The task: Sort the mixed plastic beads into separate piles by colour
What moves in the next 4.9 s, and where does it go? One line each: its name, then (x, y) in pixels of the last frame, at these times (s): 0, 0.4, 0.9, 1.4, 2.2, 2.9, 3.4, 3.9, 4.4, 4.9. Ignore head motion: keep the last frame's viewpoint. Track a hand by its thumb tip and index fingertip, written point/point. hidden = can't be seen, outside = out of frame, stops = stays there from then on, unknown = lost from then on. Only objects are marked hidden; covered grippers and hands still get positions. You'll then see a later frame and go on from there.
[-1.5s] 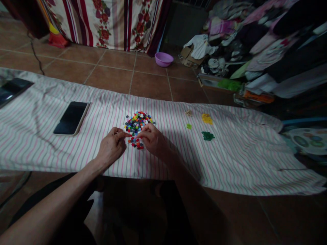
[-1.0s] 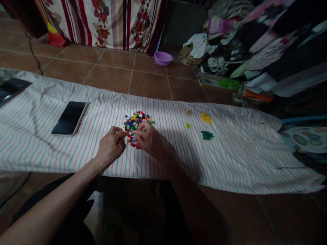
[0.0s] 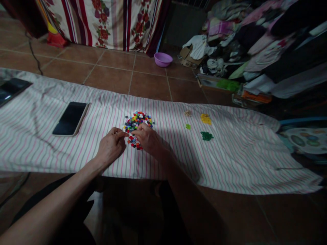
dark green bead: hidden hidden hidden (145, 134) (159, 132) (209, 134) (211, 140) hidden hidden hidden
left hand: (121, 138)/(128, 136) (126, 141)/(130, 137) (136, 159)/(141, 143) (118, 138)/(121, 137) (120, 141)/(124, 143) stops
right hand: (136, 135)/(131, 136) (138, 131)/(134, 132) (147, 131)/(145, 132) (150, 136)/(146, 137) (161, 136)/(158, 134) (209, 136)/(209, 133) (213, 143)/(213, 140) (212, 137)/(211, 135) (154, 140)/(151, 140) (142, 139)/(139, 138)

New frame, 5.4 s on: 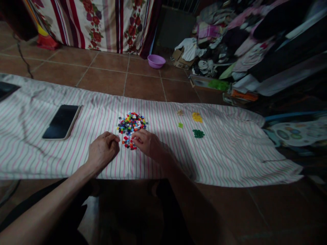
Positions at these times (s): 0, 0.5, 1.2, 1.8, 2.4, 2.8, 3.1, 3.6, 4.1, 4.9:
small red bead: hidden (144, 129) (168, 121) (188, 127) (186, 138) stops
left hand: (114, 140)/(119, 142) (115, 140)/(119, 141) (114, 139)/(119, 141) (114, 139)/(118, 141) (114, 140)/(118, 141) (114, 139)/(118, 141) (114, 139)/(118, 141) (116, 142)/(120, 142) (129, 158)/(133, 151) (120, 142)/(124, 138)
right hand: (134, 139)/(133, 140) (145, 132)/(144, 131) (169, 118)/(169, 118) (190, 124)/(193, 123) (186, 140)/(184, 139) (185, 140)/(184, 139) (180, 134)/(177, 134) (142, 138)/(139, 140) (134, 140)/(129, 141) (136, 138)/(131, 138)

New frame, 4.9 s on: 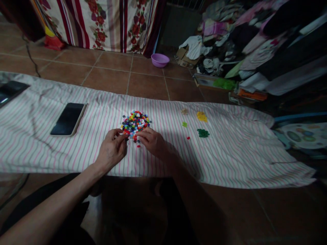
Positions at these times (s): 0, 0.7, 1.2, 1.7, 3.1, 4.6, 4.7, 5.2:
right hand: (140, 136)/(135, 136) (136, 141)/(136, 140) (138, 138)/(136, 140) (142, 135)/(139, 137) (141, 136)/(138, 136) (187, 137)/(187, 136) (192, 139)/(192, 138) (191, 141)/(192, 140)

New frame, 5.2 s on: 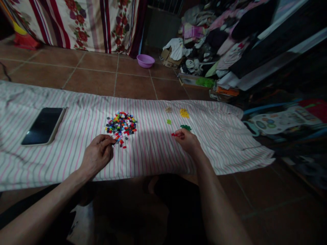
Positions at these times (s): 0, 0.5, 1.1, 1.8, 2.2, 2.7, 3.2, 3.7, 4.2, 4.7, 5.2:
left hand: (109, 144)/(115, 142) (110, 144)/(115, 143) (110, 145)/(116, 142) (109, 144)/(115, 142) (108, 144)/(115, 142) (108, 144)/(115, 142) (108, 144)/(115, 142) (108, 144)/(115, 143) (107, 143)/(115, 143) (115, 145)/(118, 141) (117, 145)/(118, 141)
right hand: (175, 137)/(176, 136) (175, 135)/(175, 134) (140, 138)/(138, 138) (127, 139)/(125, 140) (129, 138)/(126, 140) (130, 136)/(126, 138) (130, 137)/(127, 139) (133, 140)/(129, 140) (131, 141)/(128, 140) (132, 141)/(130, 141) (141, 139)/(137, 137)

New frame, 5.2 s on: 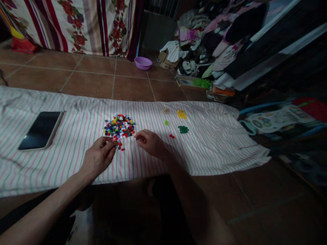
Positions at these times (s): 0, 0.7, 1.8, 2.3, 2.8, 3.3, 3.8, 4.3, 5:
grey-green bead: (135, 137) (188, 129) (173, 119) stops
left hand: (115, 148)/(117, 143) (114, 147)/(116, 144) (112, 147)/(116, 143) (112, 147)/(115, 143) (107, 145)/(113, 144) (104, 145)/(110, 145) (105, 148)/(110, 147) (113, 151)/(113, 142) (124, 156)/(127, 154)
right hand: (139, 141)/(135, 139) (188, 131)/(187, 129) (175, 121)/(172, 119) (177, 120)/(174, 117) (127, 139)/(125, 139) (114, 147)/(115, 145) (115, 148)/(111, 148) (128, 141)/(127, 143) (132, 131)/(132, 130)

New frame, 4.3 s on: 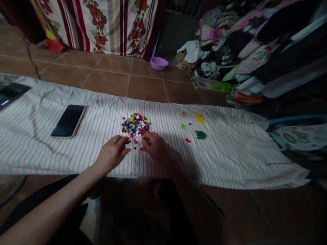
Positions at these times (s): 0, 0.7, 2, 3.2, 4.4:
left hand: (129, 149)/(129, 140) (139, 155)/(142, 153) (136, 139)/(141, 135) (135, 138)/(139, 136) (132, 136)/(136, 134)
right hand: (144, 140)/(142, 142) (149, 131)/(148, 130) (148, 137)/(142, 137) (194, 128)/(190, 125) (185, 129)/(179, 125)

